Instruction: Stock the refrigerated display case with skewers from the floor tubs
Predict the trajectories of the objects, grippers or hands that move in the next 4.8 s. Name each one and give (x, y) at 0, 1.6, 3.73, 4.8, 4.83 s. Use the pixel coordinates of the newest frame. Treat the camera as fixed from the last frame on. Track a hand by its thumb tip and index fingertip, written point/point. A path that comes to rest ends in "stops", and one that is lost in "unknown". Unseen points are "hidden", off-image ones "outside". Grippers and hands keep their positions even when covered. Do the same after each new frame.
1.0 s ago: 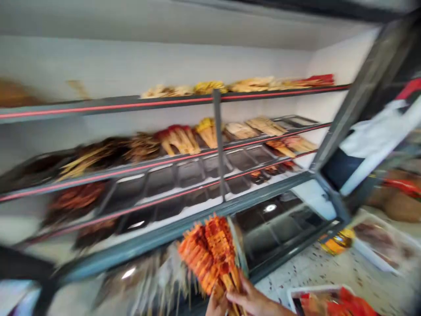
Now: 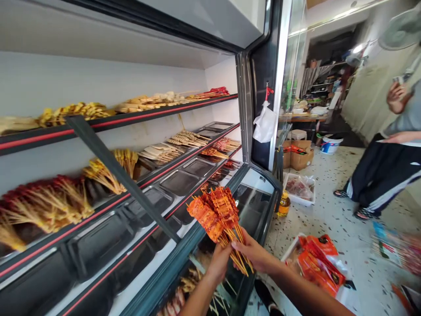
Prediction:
bunch of red marinated meat skewers: (219, 221) (186, 178) (204, 164) stops
left hand: (237, 229)/(238, 235) (193, 184)/(190, 184) (200, 171)/(200, 172) (209, 177)/(205, 172) (208, 177)/(205, 172)
right hand: (233, 241)/(231, 230) (191, 181)/(191, 177) (210, 164)/(211, 159) (213, 161)/(213, 159) (213, 162)/(212, 159)

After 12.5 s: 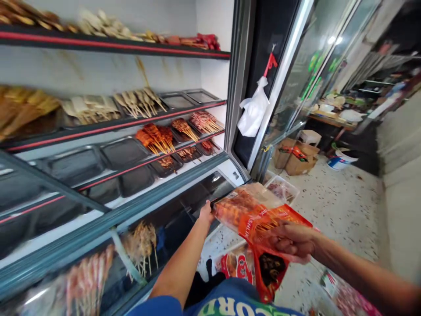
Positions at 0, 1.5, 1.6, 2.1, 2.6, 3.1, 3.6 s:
orange and clear skewer bag: (258, 225) (190, 221) (189, 221) (193, 220) (192, 219) (189, 216) (184, 216)
left hand: (210, 200)/(213, 199) (162, 225)/(172, 225) (162, 225)/(172, 225) (165, 225)/(173, 223) (163, 225)/(173, 223) (161, 224)/(171, 223) (156, 225)/(166, 223)
right hand: (264, 236)/(274, 237) (153, 138)/(157, 138) (154, 138)/(157, 138) (156, 135)/(161, 139) (153, 131)/(166, 129) (135, 163)/(140, 166) (130, 167)/(131, 167)

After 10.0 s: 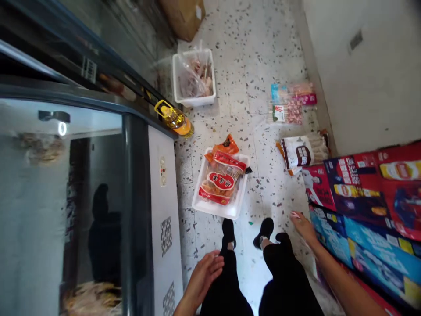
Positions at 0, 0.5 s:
left hand: (214, 251)/(219, 249) (223, 246)/(224, 242)

